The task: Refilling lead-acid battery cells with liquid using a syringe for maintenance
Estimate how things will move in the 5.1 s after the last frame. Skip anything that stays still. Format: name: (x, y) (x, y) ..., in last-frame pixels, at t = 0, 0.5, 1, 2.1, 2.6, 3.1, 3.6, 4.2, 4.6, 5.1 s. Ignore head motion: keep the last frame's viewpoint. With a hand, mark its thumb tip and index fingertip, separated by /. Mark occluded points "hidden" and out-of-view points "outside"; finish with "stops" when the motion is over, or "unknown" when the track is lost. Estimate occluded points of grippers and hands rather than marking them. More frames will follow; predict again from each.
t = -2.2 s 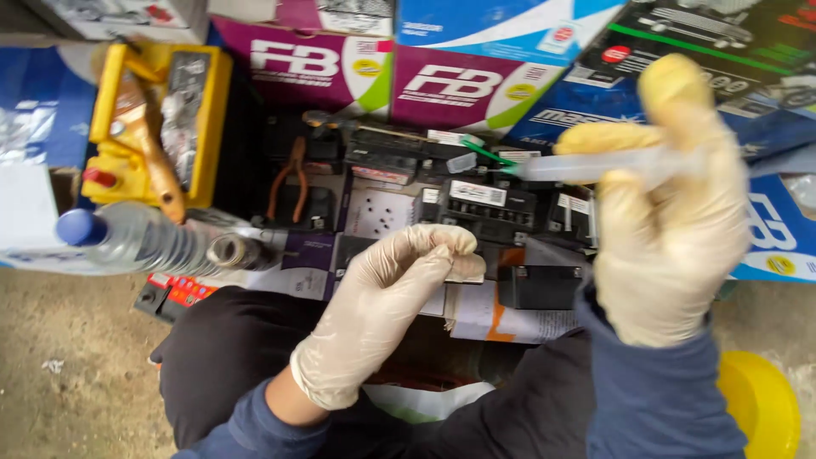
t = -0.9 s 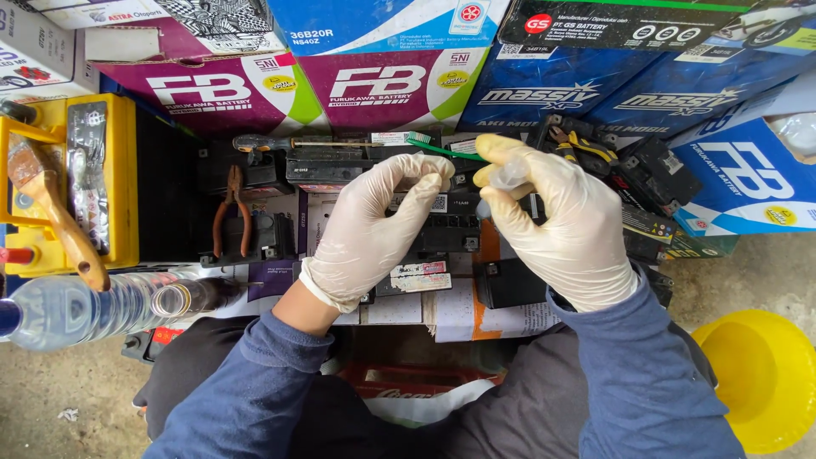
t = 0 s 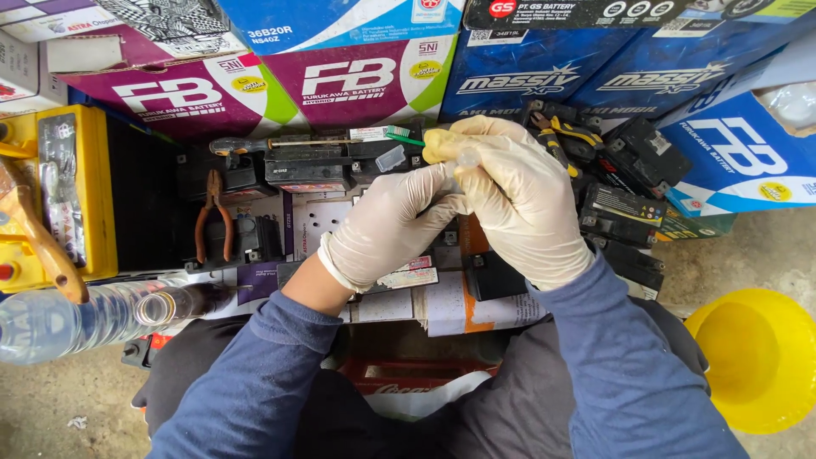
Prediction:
clear plastic syringe: (459, 171) (468, 162) (466, 158) (465, 160) (467, 161) (487, 165) (502, 149) (492, 147) (505, 138) (482, 143)
left hand: (463, 199)/(475, 169) (467, 200)/(479, 170) (467, 198)/(471, 180) (453, 151)/(453, 190) (442, 163)/(468, 139) (482, 151)/(481, 188) (490, 156)/(490, 202) (466, 164)/(489, 135) (478, 158)/(512, 173) (470, 159)/(507, 177)
right hand: (464, 168)/(441, 141) (467, 153)/(456, 139) (470, 135)/(459, 142) (461, 134)/(455, 127) (468, 135)/(461, 127) (496, 141)/(475, 122) (518, 110)/(487, 95) (511, 109)/(483, 104) (524, 80)/(495, 74) (583, 137)/(568, 53)

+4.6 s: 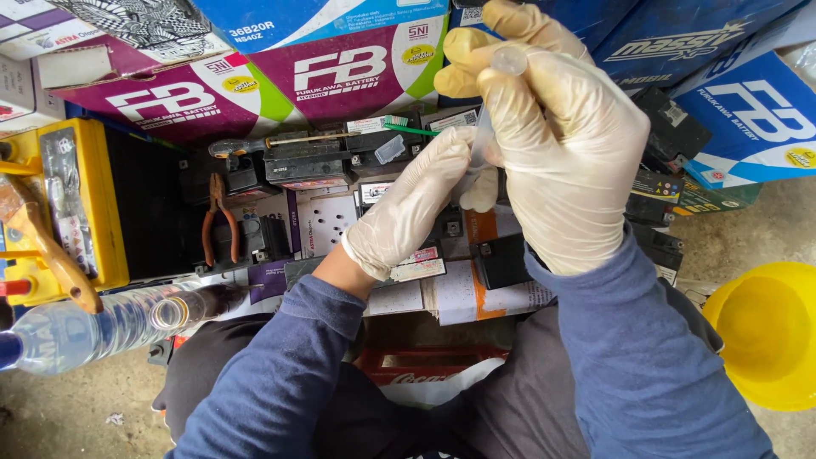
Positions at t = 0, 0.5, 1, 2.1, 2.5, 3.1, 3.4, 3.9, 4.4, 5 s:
clear plastic syringe: (485, 128) (460, 134) (455, 127) outside outside (166, 409) (168, 408) (157, 400) (165, 383) (154, 366)
left hand: (459, 150)/(499, 162) (446, 153)/(491, 168) (445, 152)/(483, 167) (222, 417)/(240, 399) outside/(96, 419) (148, 377)/(181, 337) (151, 367)/(177, 334) (140, 370)/(171, 333) (153, 367)/(189, 325) (141, 357)/(181, 311)
right hand: (492, 65)/(466, 60) (556, 125)/(542, 31) (580, 117)/(577, 35) outside/(150, 410) outside/(135, 402) outside/(153, 391) outside/(143, 377) outside/(150, 376) (110, 429)/(139, 388) (141, 429)/(113, 357)

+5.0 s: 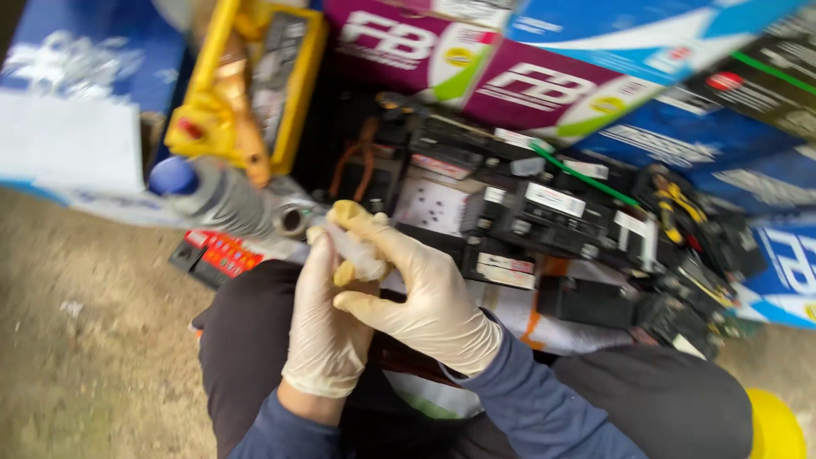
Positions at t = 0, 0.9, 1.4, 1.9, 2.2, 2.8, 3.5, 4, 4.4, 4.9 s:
clear plastic syringe: (347, 245) (757, 196) (724, 178) (715, 181) (709, 186) (705, 202) (689, 212) (688, 214) (688, 201) (670, 187)
left hand: (330, 232)/(358, 210) (536, 253)/(582, 181) (536, 248)/(583, 183) (534, 245)/(580, 183) (532, 247)/(581, 180) (542, 253)/(578, 182) (542, 254)/(579, 181) (540, 252)/(578, 182) (613, 232)/(626, 189) (642, 217)/(649, 204)
right hand: (339, 294)/(342, 218) outside/(805, 117) (798, 152)/(742, 113) (774, 155)/(730, 119) (712, 174)/(704, 154) (719, 197)/(685, 180) (705, 215)/(660, 199) (705, 216)/(662, 200) (701, 196)/(674, 184) (722, 175)/(679, 160)

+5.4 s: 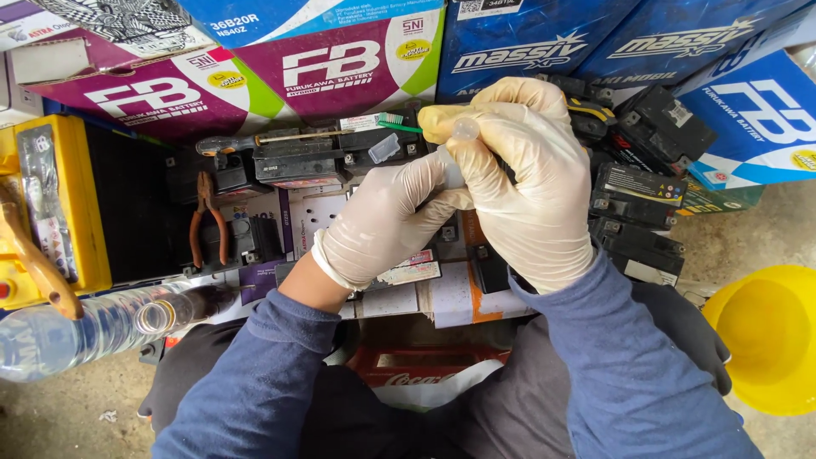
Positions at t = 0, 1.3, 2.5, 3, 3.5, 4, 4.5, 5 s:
clear plastic syringe: (458, 153) (452, 145) (474, 155) (475, 157) (496, 140) (497, 136) (497, 147) (533, 186)
left hand: (463, 198)/(470, 170) (440, 134)/(481, 110) (456, 146)/(499, 130) (454, 157)/(489, 124) (466, 160)/(509, 168) (467, 162)/(507, 176) (470, 166)/(497, 196) (500, 188)/(525, 219)
right hand: (458, 131)/(437, 119) (452, 124)/(434, 87) (486, 119)/(456, 105) (486, 127)/(457, 117) (524, 87)/(476, 77) (519, 86)/(485, 73) (520, 114)/(473, 85) (557, 191)/(531, 145)

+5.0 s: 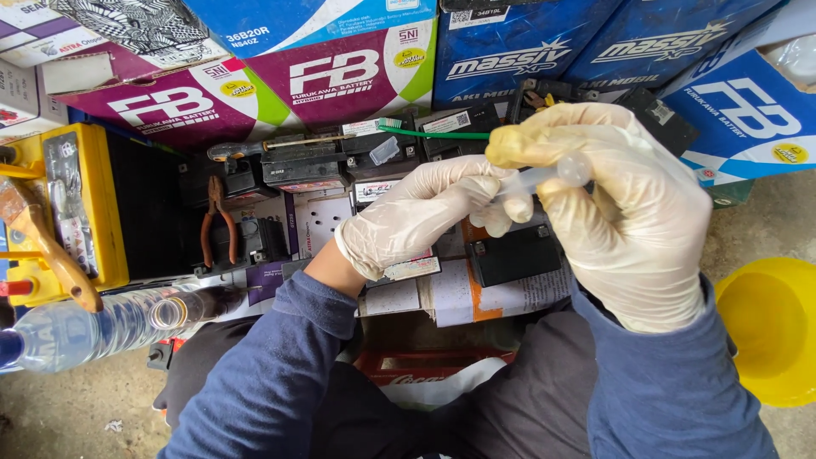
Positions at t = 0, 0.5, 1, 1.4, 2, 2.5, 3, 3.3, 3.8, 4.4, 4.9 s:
clear plastic syringe: (525, 182) (535, 228) (290, 426) outside (133, 421) (185, 413) (190, 404) (189, 391) (174, 392) (183, 378) (187, 367)
left hand: (496, 186)/(521, 215) (459, 216)/(502, 191) (295, 380)/(303, 372) (160, 451)/(192, 419) (158, 405)/(148, 375) (165, 367)/(193, 335) (167, 359)/(197, 326) (170, 355)/(198, 323) (159, 360)/(183, 329) (149, 353)/(173, 334) (145, 353)/(169, 348)
right hand: (545, 182)/(522, 144) (690, 338)/(624, 71) outside/(233, 336) outside/(138, 412) outside/(164, 375) outside/(164, 376) outside/(165, 374) outside/(169, 364) outside/(158, 362) (172, 430)/(198, 350) (194, 373)/(199, 345)

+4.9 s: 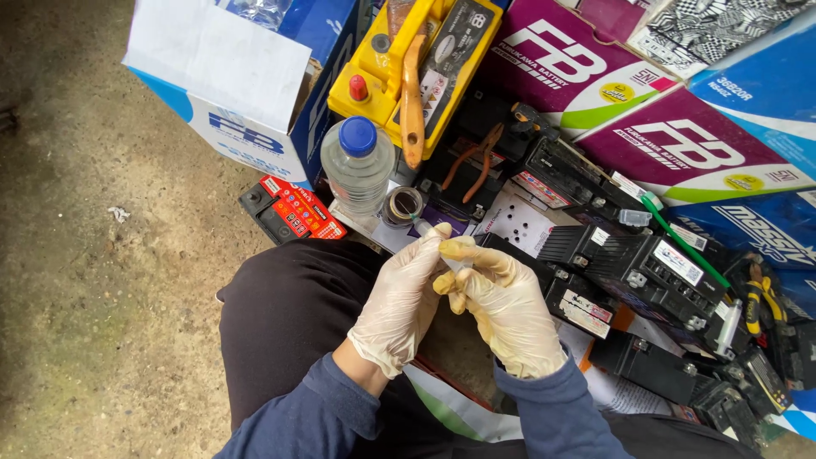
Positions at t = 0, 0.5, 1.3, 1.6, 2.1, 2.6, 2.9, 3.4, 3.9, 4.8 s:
clear plastic syringe: (453, 261) (495, 271) outside outside outside outside outside outside outside outside
left hand: (446, 227)/(460, 237) (480, 242)/(497, 242) (762, 289)/(779, 254) (764, 264)/(774, 244) (754, 259)/(763, 241) (750, 265)/(761, 250) (767, 288)/(772, 268) (790, 311)/(805, 298) (781, 308)/(766, 302) (770, 304)/(786, 291)
right hand: (456, 272)/(448, 247) (489, 285)/(502, 255) outside outside outside (799, 300)/outside outside outside outside outside

